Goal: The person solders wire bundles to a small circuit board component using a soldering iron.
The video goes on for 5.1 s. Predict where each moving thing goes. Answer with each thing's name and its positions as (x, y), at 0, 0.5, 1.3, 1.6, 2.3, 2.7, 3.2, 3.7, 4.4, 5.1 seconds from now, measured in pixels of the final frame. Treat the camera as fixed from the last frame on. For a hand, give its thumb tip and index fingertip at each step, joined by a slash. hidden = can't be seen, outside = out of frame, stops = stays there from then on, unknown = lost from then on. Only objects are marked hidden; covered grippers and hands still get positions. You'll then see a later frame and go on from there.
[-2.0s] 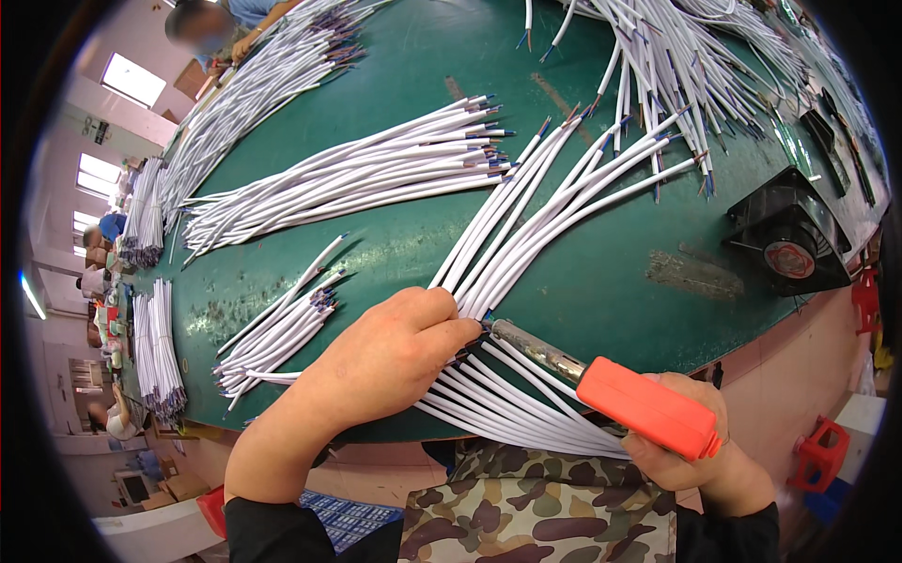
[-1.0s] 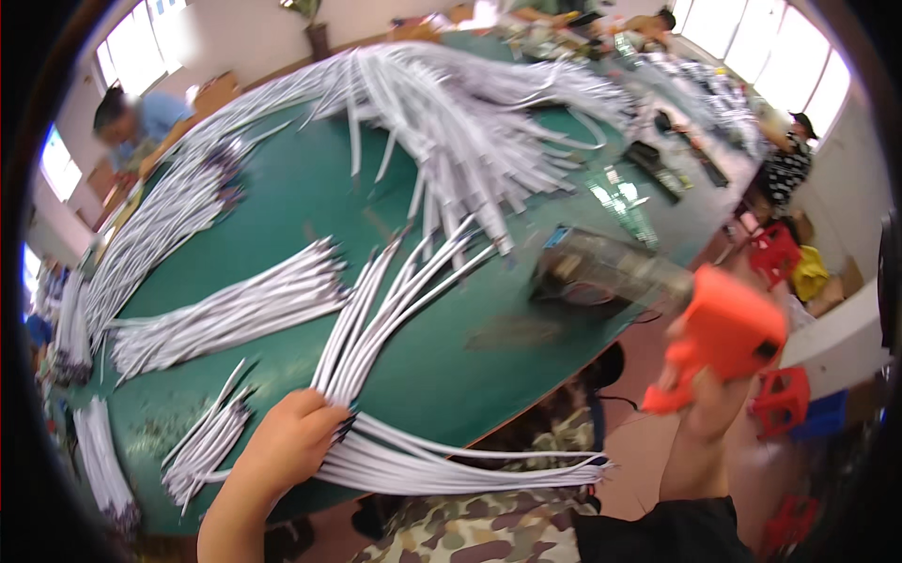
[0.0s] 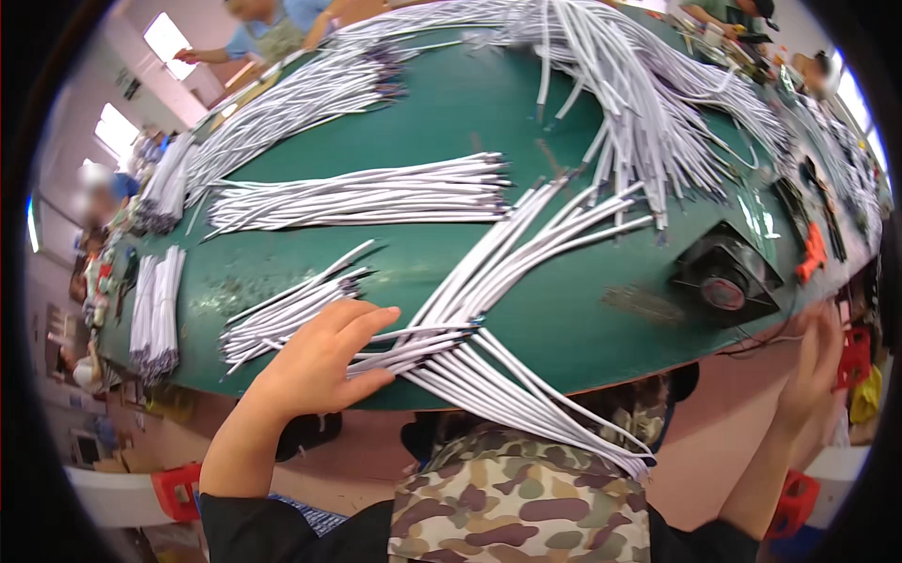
fanned bunch of joined white cables: (451, 335) (442, 347) hidden hidden (645, 83) (659, 126) hidden hidden hidden hidden
green circuit board strip: hidden hidden hidden hidden hidden hidden hidden hidden (490, 328) (529, 323)
left hand: (384, 376)/(394, 314) (382, 377)/(382, 353) unknown
right hand: (809, 331)/(821, 310) (559, 453)/(568, 408) unknown

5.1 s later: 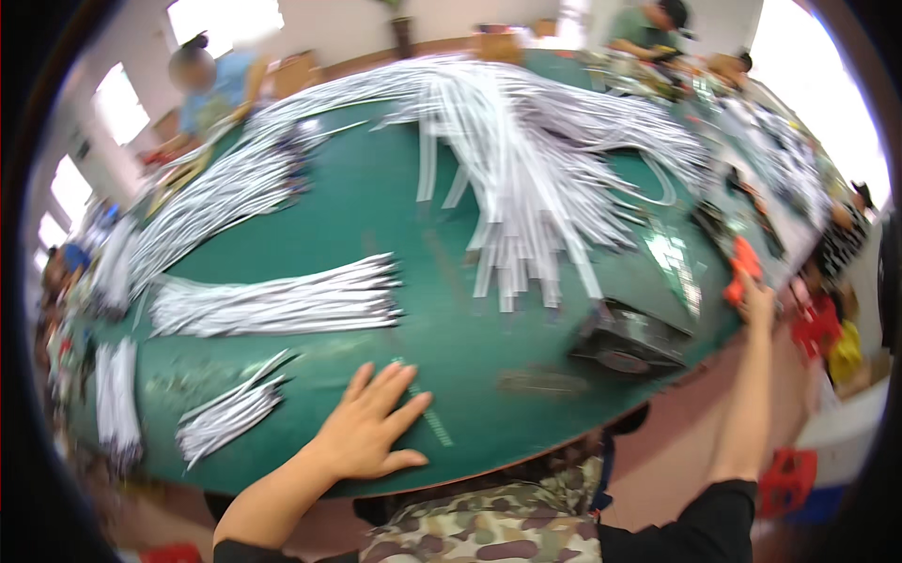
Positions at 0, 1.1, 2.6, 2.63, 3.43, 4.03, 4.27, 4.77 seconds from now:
orange soldering gun: (741, 256) (830, 326) (584, 390) (588, 394) (632, 435) (527, 400) (511, 385) (488, 391)
bundle of short white cables: (230, 417) (212, 435) (227, 430) stops
long white cable: hidden hidden hidden hidden (273, 398) (284, 401) (290, 394) (300, 394)
left hand: (424, 464)/(423, 397) (290, 423)/(276, 398) (249, 307)/(238, 277) (248, 305)/(235, 275) (367, 380)/(392, 360) (379, 388)/(389, 368) (382, 380)/(387, 362) (384, 382)/(396, 370)
right hand: (749, 270)/(747, 291) (818, 381)/(819, 365) (590, 470)/(619, 393) (592, 472)/(621, 395) (604, 491)/(618, 422) (546, 463)/(540, 415) (538, 448)/(535, 405) (521, 442)/(516, 423)

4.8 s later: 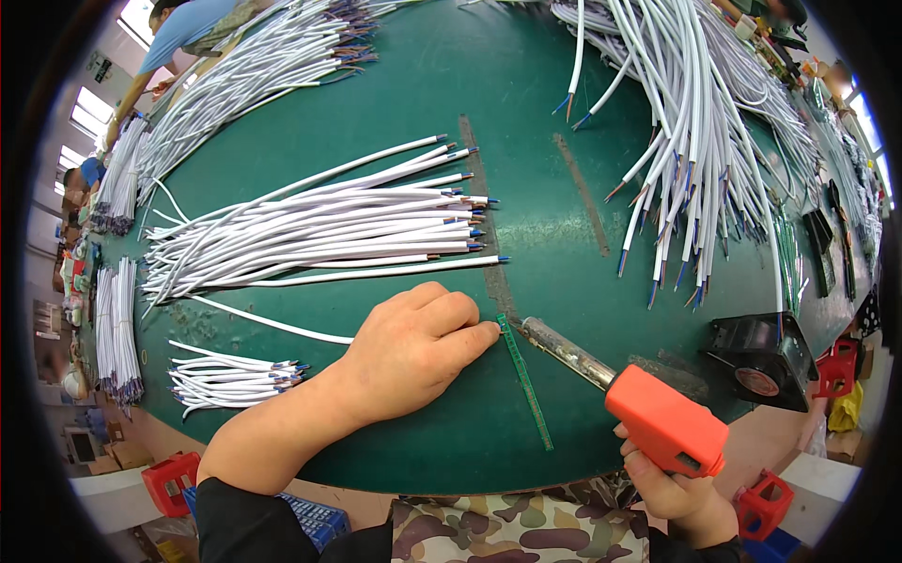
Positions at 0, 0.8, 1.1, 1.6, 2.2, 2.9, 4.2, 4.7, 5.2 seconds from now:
orange soldering gun: (637, 400) (621, 416) (621, 419) (662, 403) (624, 368) (626, 373) (633, 385) (711, 390) (644, 401)
green circuit board strip: (527, 381) (527, 381) (527, 381) (527, 381) (534, 357) (524, 360) (533, 365) (536, 378) (528, 385)
bundle of short white cables: (235, 380) (235, 380) (235, 380) (235, 380) (235, 380) (235, 380) (246, 399) (205, 408) (205, 408)
long white cable: (338, 339) (341, 340) (340, 341) (341, 333) (341, 323) (313, 312) (302, 341) stops
long white cable: (335, 277) (335, 277) (335, 277) (335, 277) (335, 277) (335, 277) (335, 277) (315, 270) (290, 338)
right hand: (632, 451)/(631, 427) (614, 462)/(616, 450) (618, 463)/(620, 451) (640, 464)/(639, 423) (621, 430)/(612, 373) (617, 436)/(617, 370) (617, 453)/(617, 386) (680, 467)/(685, 389) (632, 470)/(629, 406)

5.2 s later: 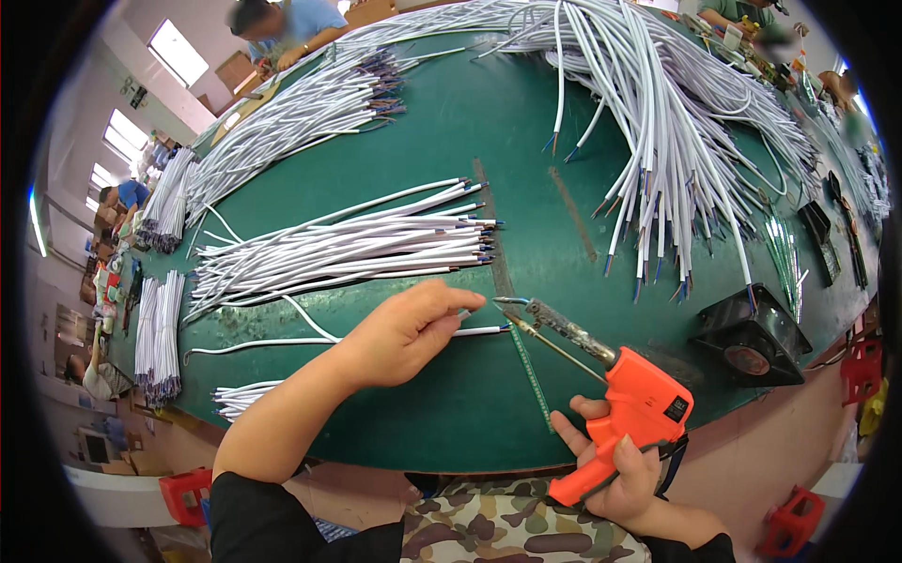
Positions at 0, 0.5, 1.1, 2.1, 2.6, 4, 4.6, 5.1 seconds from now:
orange soldering gun: (633, 381) (685, 388) (662, 397) (624, 415) (621, 418) (646, 412) (650, 413) (667, 405)
long white cable: (333, 336) (354, 331) (380, 335) stops
left hand: (457, 322)/(480, 304) (478, 337)/(497, 315) (488, 360)/(504, 347) (489, 360)/(505, 343) (490, 359)/(504, 345) (491, 358)/(505, 343) (490, 358)/(506, 340) (452, 275)/(451, 264)
right hand: (626, 446)/(621, 388) (671, 456)/(668, 398) (651, 452)/(651, 410) (624, 457)/(621, 445) (624, 457)/(622, 443) (636, 458)/(632, 434) (639, 464)/(637, 431) (657, 459)/(660, 421)

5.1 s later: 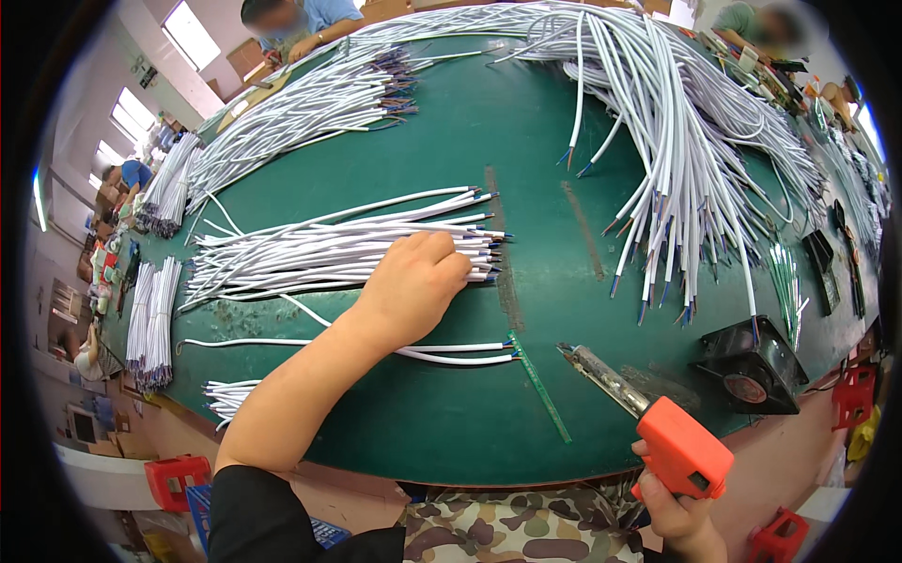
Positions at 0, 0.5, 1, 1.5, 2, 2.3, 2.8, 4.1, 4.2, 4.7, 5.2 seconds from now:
orange soldering gun: (664, 426) (680, 421) (666, 429) (644, 439) (632, 441) (627, 447) (626, 450) (658, 396) (655, 401) (632, 414) (699, 422)
long white cable: (331, 287) (361, 339) (377, 361) (382, 362) (382, 362) (382, 363) (381, 362) (366, 361) (367, 361) (345, 354) (391, 374)
left hand: (458, 283)/(458, 272) (493, 354)/(538, 329) (493, 380)/(519, 361) (498, 382)/(517, 367) (497, 382)/(515, 366) (498, 383)/(516, 366) (499, 382)/(517, 367) (489, 384)/(510, 366) (472, 384)/(490, 363) (442, 369)/(452, 346) (471, 309)/(497, 295)
right hand: (651, 478)/(657, 441) (658, 478)/(670, 432) (646, 483)/(654, 443) (630, 480)/(630, 455) (625, 481)/(623, 468) (624, 483)/(625, 468) (624, 483)/(624, 462) (638, 456)/(641, 409) (628, 462)/(631, 413) (603, 475)/(612, 422) (666, 477)/(680, 421)

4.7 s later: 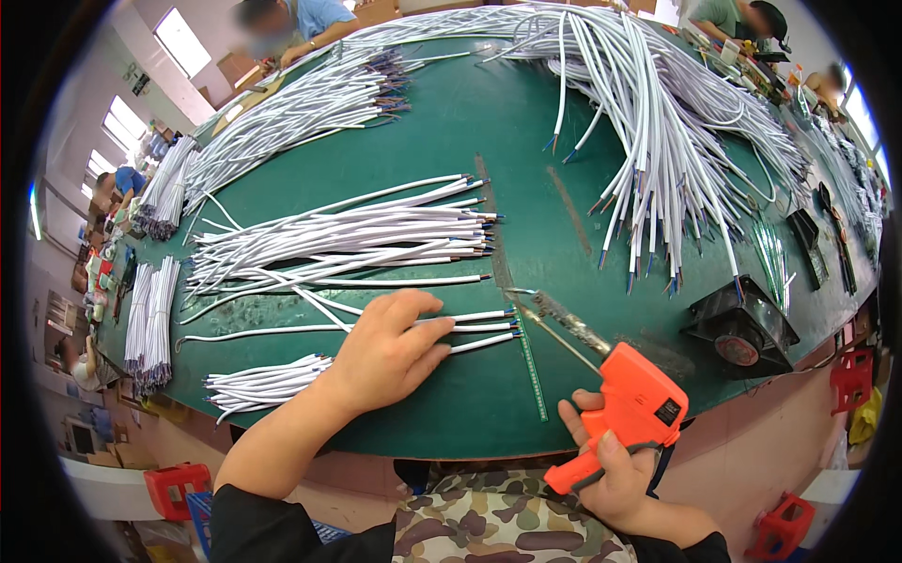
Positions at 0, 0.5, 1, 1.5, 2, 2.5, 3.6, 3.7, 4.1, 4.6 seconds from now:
orange soldering gun: (626, 379) (693, 385) (679, 394) (660, 413) (628, 424) (622, 428) (644, 428) (646, 430) (663, 420) (660, 423)
long white cable: (347, 331) (391, 350) hidden hidden hidden hidden hidden hidden hidden hidden
long white cable: hidden (343, 282) (353, 356) (367, 366) (367, 365) hidden (370, 363) stops
long white cable: (331, 283) (331, 283) (331, 283) (331, 283) (331, 283) (331, 283) (331, 283) (331, 283) (343, 306) (381, 346)
left hand: (440, 347)/(449, 322) (466, 285)/(490, 270) (492, 363)/(524, 351) stops
right hand: (603, 440)/(607, 389) (666, 441)/(674, 387) (656, 450)/(660, 399) (642, 467)/(635, 429) (615, 468)/(627, 425) (615, 463)/(614, 448) (637, 467)/(629, 450) (637, 468)/(630, 449) (640, 473)/(639, 441) (644, 468)/(641, 447)

